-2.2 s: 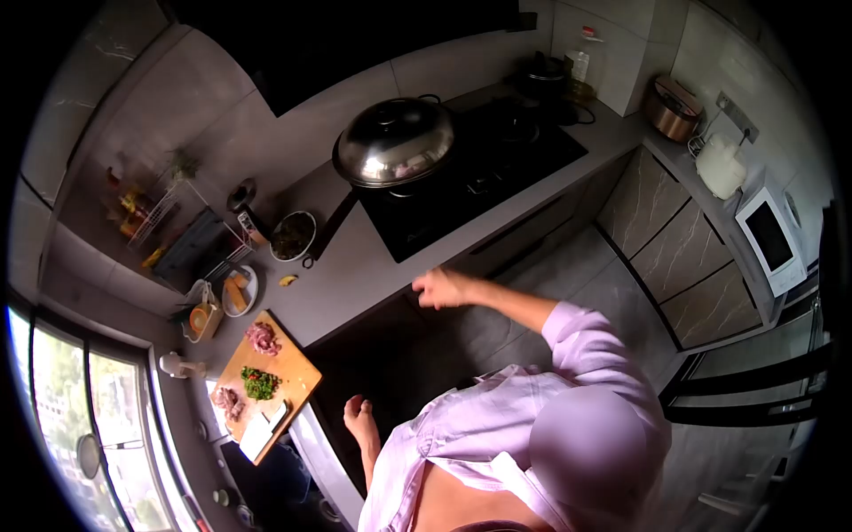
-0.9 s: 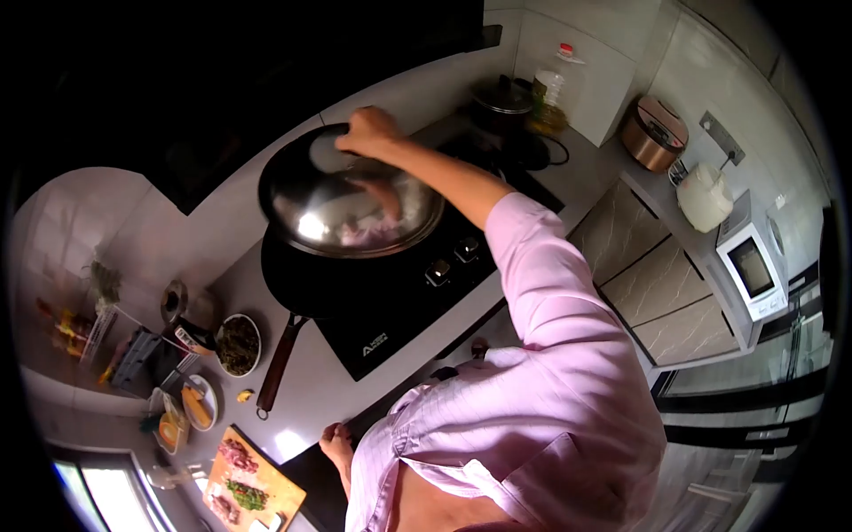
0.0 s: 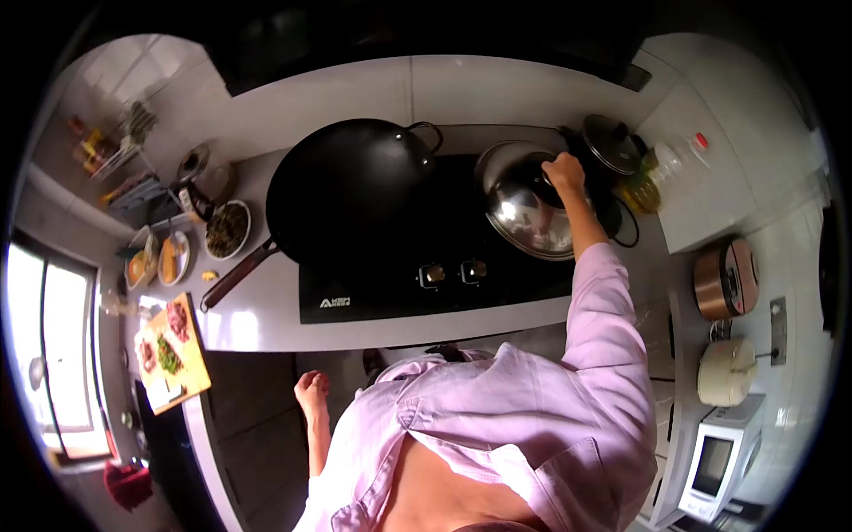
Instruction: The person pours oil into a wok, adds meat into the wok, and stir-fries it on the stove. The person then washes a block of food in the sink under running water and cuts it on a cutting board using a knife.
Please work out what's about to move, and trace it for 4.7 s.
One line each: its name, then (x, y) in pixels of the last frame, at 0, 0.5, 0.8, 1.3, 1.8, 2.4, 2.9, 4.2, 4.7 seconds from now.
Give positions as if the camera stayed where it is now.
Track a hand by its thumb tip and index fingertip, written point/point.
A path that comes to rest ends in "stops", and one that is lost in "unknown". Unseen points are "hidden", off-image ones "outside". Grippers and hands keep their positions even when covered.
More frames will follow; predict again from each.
steel wok lid: (535, 198) (524, 200) (516, 209) (525, 209) stops
left hand: (319, 374)/(321, 372) (328, 386)/(331, 383) (313, 378)/(317, 374) (308, 374)/(311, 370) (316, 381)/(319, 377) (321, 370)/(325, 368) (321, 364)/(326, 363) (329, 378)/(334, 377) (379, 387)/(385, 387)
right hand: (546, 165)/(558, 165) (534, 164)/(546, 162) (521, 178)/(541, 177) (425, 282)/(445, 281) (424, 278)/(439, 279) (443, 276)/(445, 269) (443, 276)/(445, 274) (440, 281)/(440, 257) (647, 132)/(655, 53)

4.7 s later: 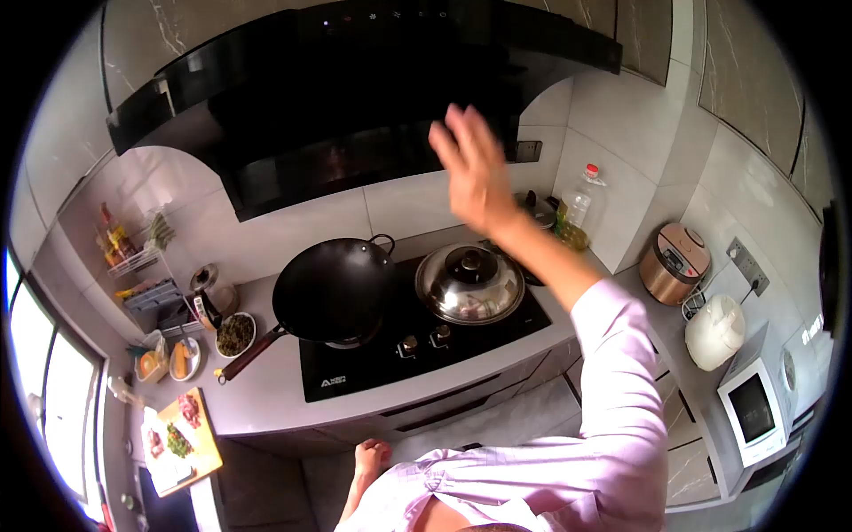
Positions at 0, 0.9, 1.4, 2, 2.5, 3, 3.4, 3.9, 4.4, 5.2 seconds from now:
large plastic oil bottle: (579, 213) (579, 213) (579, 213) (579, 213) (579, 213) (579, 213) (583, 212) (590, 195) (600, 216) (511, 329)
red bottle cap: (591, 170) (591, 170) (591, 170) (591, 170) (591, 170) (591, 170) (593, 166) hidden hidden (470, 332)
left hand: (382, 445)/(387, 446) (354, 449)/(359, 449) (368, 445)/(372, 446) (459, 425)/(460, 427) (515, 342)/(516, 344) (559, 241)/(558, 232) (605, 186)/(601, 179) (610, 147)/(604, 149) (615, 151)/(610, 157) (573, 342)/(575, 315)
right hand: (459, 170)/(438, 136) (390, 49)/(347, 17) (406, 445)/(402, 416) (594, 407)/(598, 392) (606, 329)/(605, 321) (577, 292)/(572, 289) (585, 290)/(579, 295) (594, 283)/(587, 289) (594, 256)/(577, 253) (536, 320)/(512, 325)

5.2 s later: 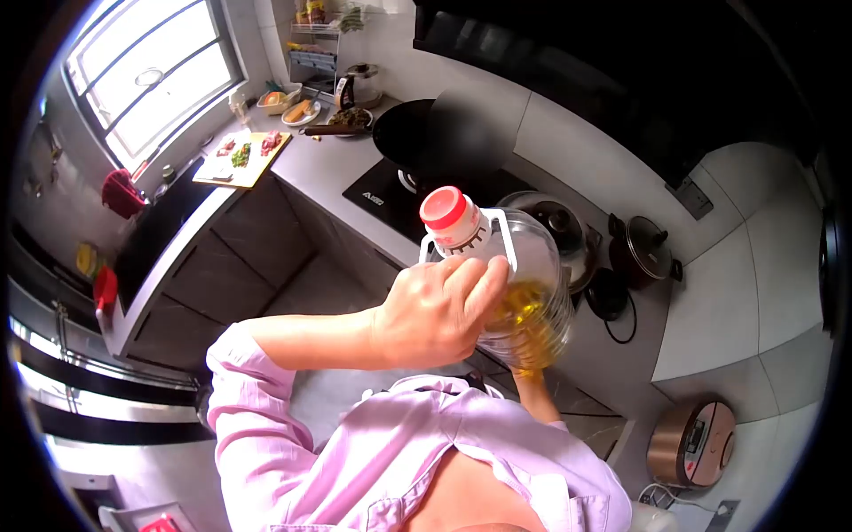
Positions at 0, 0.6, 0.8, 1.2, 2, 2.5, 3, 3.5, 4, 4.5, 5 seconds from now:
large plastic oil bottle: (513, 286) (430, 248) (408, 234) (418, 242) (403, 242) (405, 237) (406, 220) (423, 172) (485, 186) (551, 176) (553, 167)
red bottle cap: (442, 206) (426, 190) (420, 185) (409, 174) (392, 179) (535, 214) (585, 336) stops
left hand: (486, 294)/(503, 257) (477, 177)/(469, 175) (443, 169)/(436, 170) (447, 202)/(441, 199) (441, 228)/(439, 223) (429, 234)/(430, 230) (419, 144)/(413, 145) (444, 27)/(438, 38) (450, 78)/(445, 78) (496, 107)/(477, 106) (488, 109)/(469, 108)
right hand: (539, 305)/(519, 287) (502, 311)/(490, 312) (508, 319)/(499, 319) (508, 283)/(501, 282) (394, 185)/(407, 173) (541, 221)/(540, 200) (584, 342)/(598, 330) (479, 244)/(454, 240) (557, 218)/(535, 206) (613, 197)/(590, 195) (616, 175)/(596, 182)

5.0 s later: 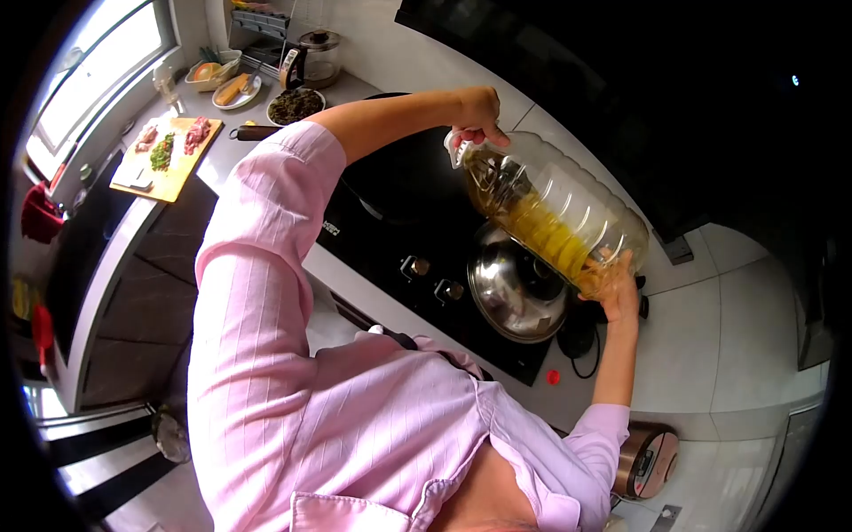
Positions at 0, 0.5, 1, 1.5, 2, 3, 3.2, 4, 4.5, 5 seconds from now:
large plastic oil bottle: (552, 210) (544, 186) (538, 160) (540, 169) (523, 153) (492, 209) (491, 220) (515, 286) (530, 297) (529, 300)
left hand: (506, 147)/(480, 138) (486, 129)/(461, 124) (477, 97)/(463, 97) (471, 112)/(447, 112) (452, 94)/(440, 93) (511, 102)/(495, 109) (517, 111)/(504, 113) (563, 210)/(541, 203) (581, 224)/(558, 218) (584, 231)/(565, 222)
right hand: (631, 252)/(603, 245) (630, 223)/(601, 224) (627, 195)/(602, 196) (632, 201)/(612, 200) (610, 184)/(588, 186) (541, 280)/(504, 265) (527, 288)/(495, 274) (516, 336)/(486, 319) (529, 353)/(504, 335) (541, 349)/(514, 328)

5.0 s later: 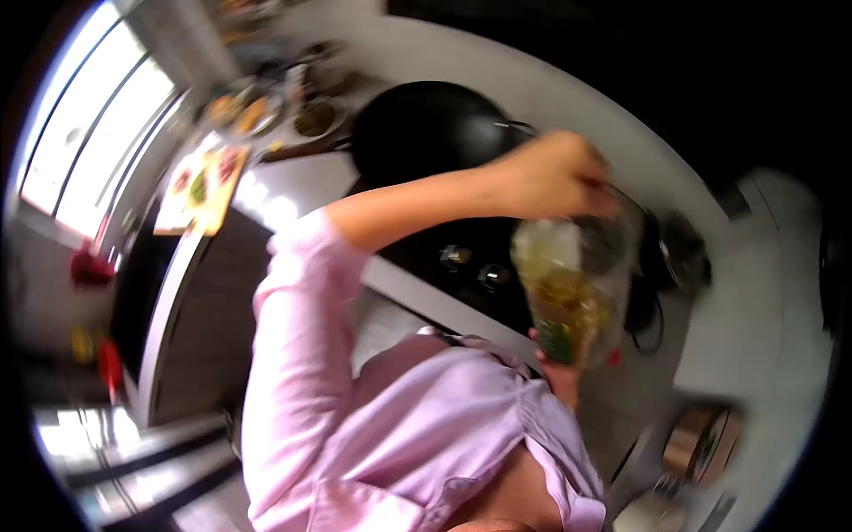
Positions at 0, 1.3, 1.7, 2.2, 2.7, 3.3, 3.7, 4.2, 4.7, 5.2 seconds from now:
large plastic oil bottle: (570, 286) (713, 331) (706, 316) stops
red bottle cap: (615, 358) (615, 358) (615, 358) (616, 354) (757, 345) (758, 300) (757, 301) (757, 301) (757, 301) hidden
left hand: (607, 209)/(586, 201) (770, 332)/(764, 320) (758, 331)/(756, 320) (735, 324)/(756, 328) (638, 339)/(647, 330) (588, 344)/(591, 340) (598, 343)/(600, 340) (566, 357)/(569, 353) (512, 376)/(515, 371) (343, 428)/(345, 422)
right hand: (592, 335)/(563, 314) (686, 366)/(681, 358) (685, 342)/(677, 336) (618, 356)/(631, 344) (757, 343)/(765, 343) (758, 301)/(761, 296) (796, 272)/(800, 266) (758, 273)/(761, 269) (614, 340)/(611, 330) (386, 403)/(381, 389)

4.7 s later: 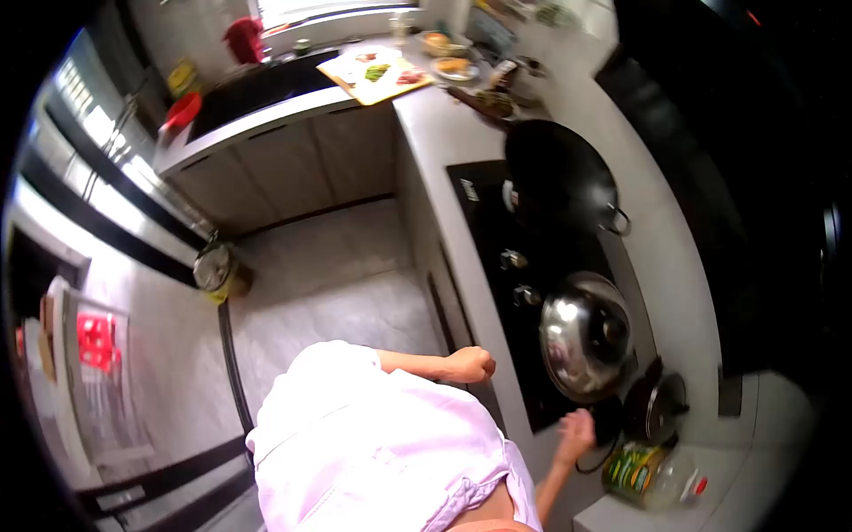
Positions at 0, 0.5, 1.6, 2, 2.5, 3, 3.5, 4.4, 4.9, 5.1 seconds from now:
steel cleaver: (339, 70) (339, 70) (339, 70) (339, 70) (339, 70) (340, 72) (365, 51) (369, 55) (369, 54) (363, 52)
left hand: (481, 376)/(485, 376) (322, 296)/(327, 296) (236, 231)/(240, 232) (229, 186)/(232, 188) (273, 143)/(276, 147) (300, 118)/(303, 122) (315, 65)/(317, 69) (372, 45)/(377, 44) stops
right hand: (577, 416)/(579, 408) (373, 310)/(377, 301) (256, 201)/(255, 201) (251, 164)/(253, 162) (335, 86)/(338, 81) (344, 85)/(349, 82) (347, 60)/(346, 64) (348, 63)/(346, 68) (346, 58)/(345, 64) (344, 52)/(343, 56)

